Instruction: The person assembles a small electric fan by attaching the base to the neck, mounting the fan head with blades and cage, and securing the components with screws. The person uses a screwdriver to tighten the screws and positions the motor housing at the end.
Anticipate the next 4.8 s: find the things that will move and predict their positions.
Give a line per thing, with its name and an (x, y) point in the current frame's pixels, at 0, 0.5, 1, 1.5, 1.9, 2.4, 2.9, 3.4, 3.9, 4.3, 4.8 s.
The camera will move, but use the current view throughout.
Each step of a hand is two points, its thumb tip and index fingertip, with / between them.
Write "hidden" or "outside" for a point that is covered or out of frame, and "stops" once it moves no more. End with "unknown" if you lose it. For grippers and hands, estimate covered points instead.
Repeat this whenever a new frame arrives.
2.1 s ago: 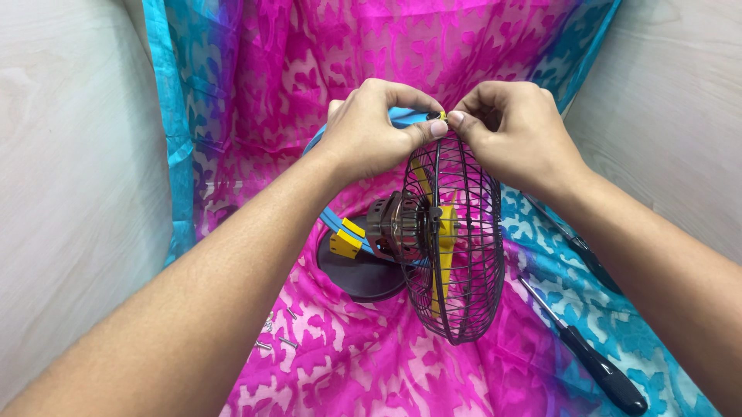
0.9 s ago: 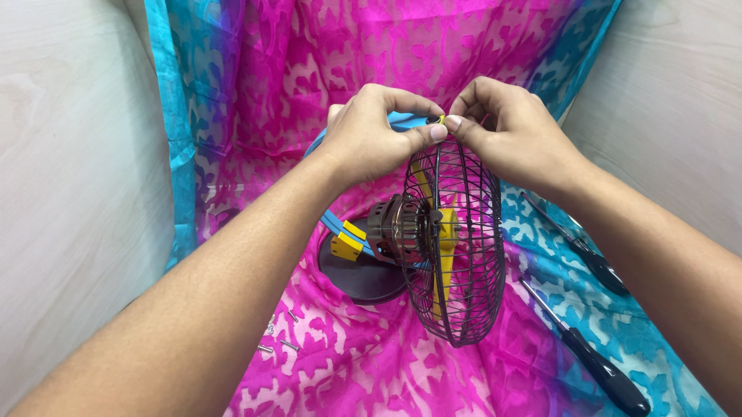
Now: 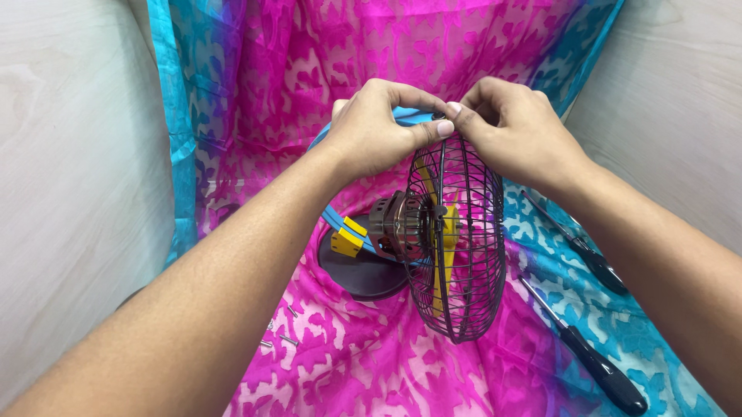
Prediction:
large black-handled screwdriver: (586, 351) (586, 351) (586, 351) (583, 347) (606, 256) (622, 173) (630, 166) (627, 162) (631, 133) (621, 134) (626, 121)
left hand: (451, 133)/(441, 112) (451, 139)/(439, 116) (451, 134)/(441, 115) (460, 131)/(433, 119) (459, 122)/(425, 121) (459, 124)/(428, 119) (458, 128)/(428, 118) (458, 127)/(426, 119) (459, 127)/(433, 116) (461, 127)/(438, 118) (467, 128)/(447, 117)
right hand: (456, 110)/(470, 116) (455, 120)/(459, 122) (528, 254)/(542, 254) (582, 368)/(598, 347) (602, 286)/(599, 264) (590, 215)/(581, 185) (594, 211)/(585, 180) (597, 205)/(586, 173) (643, 130)/(628, 142) (662, 158)/(652, 132) (673, 128)/(677, 108)

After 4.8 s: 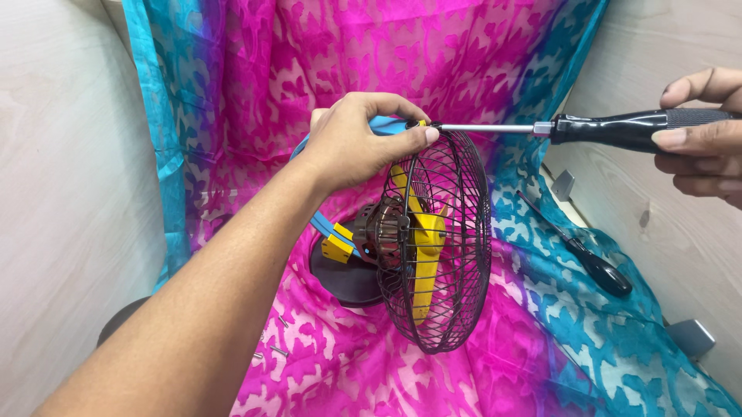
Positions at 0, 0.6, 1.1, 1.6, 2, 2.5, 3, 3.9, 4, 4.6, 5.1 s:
large black-handled screwdriver: (586, 130) (578, 136) (573, 118) (573, 112) (573, 116) (576, 122) (575, 119) (580, 116) stops
right hand: (652, 130)/(657, 108) (644, 145)/(664, 113) (613, 119)/(628, 93) (610, 115)/(625, 91) (621, 121)/(635, 97) (649, 124)/(658, 105) (655, 114)/(657, 94) (639, 109)/(653, 106) (642, 102)/(649, 104) (646, 112)/(665, 80) (638, 99)/(661, 87)

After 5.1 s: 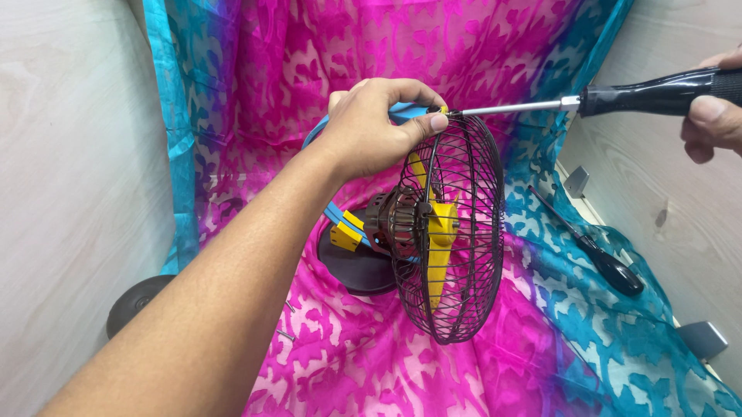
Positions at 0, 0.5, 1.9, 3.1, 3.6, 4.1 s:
large black-handled screwdriver: (605, 100) (603, 104) (599, 110) (600, 115) stops
right hand: (669, 88)/(693, 76) (681, 82)/(704, 56) (680, 99)/(705, 80) (679, 133)/(691, 91) (673, 130)/(690, 91) (689, 122)/(703, 85)

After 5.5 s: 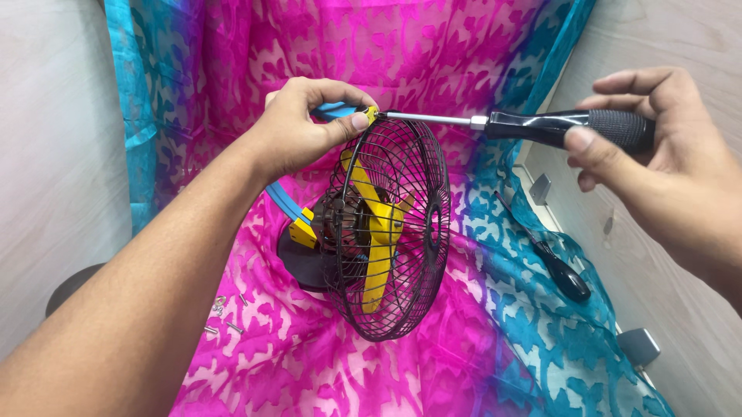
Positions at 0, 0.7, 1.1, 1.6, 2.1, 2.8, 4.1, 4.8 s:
right hand: (579, 135)/(607, 93) (580, 128)/(599, 90) (575, 138)/(602, 92) (581, 127)/(599, 95) (592, 111)/(595, 98) (583, 127)/(596, 107) (586, 124)/(597, 104) (574, 137)/(590, 101)

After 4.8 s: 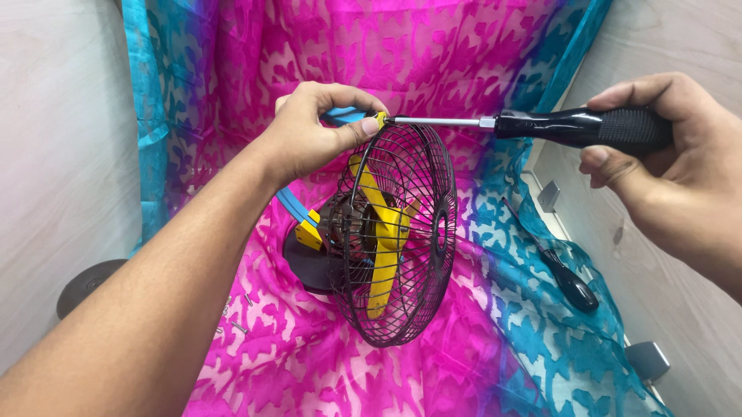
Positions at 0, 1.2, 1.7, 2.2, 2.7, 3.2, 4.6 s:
large black-handled screwdriver: (530, 125) (532, 124) (532, 124) (527, 127) (527, 131) (524, 141) (526, 139)
right hand: (589, 144)/(606, 109) (591, 137)/(621, 100) (590, 141)/(622, 97) (585, 151)/(609, 109) (590, 150)/(605, 108) (589, 143)/(594, 124) (583, 167)/(592, 133)

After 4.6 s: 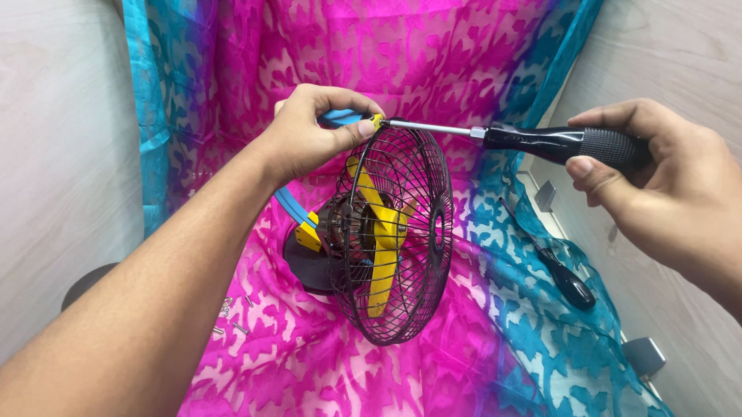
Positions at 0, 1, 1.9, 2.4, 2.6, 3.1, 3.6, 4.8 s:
right hand: (574, 166)/(582, 133) (575, 141)/(575, 127) (578, 127)/(561, 139) (573, 171)/(571, 140) (582, 143)/(564, 132) (571, 160)/(568, 124) (577, 138)/(556, 146) (568, 166)/(566, 130)

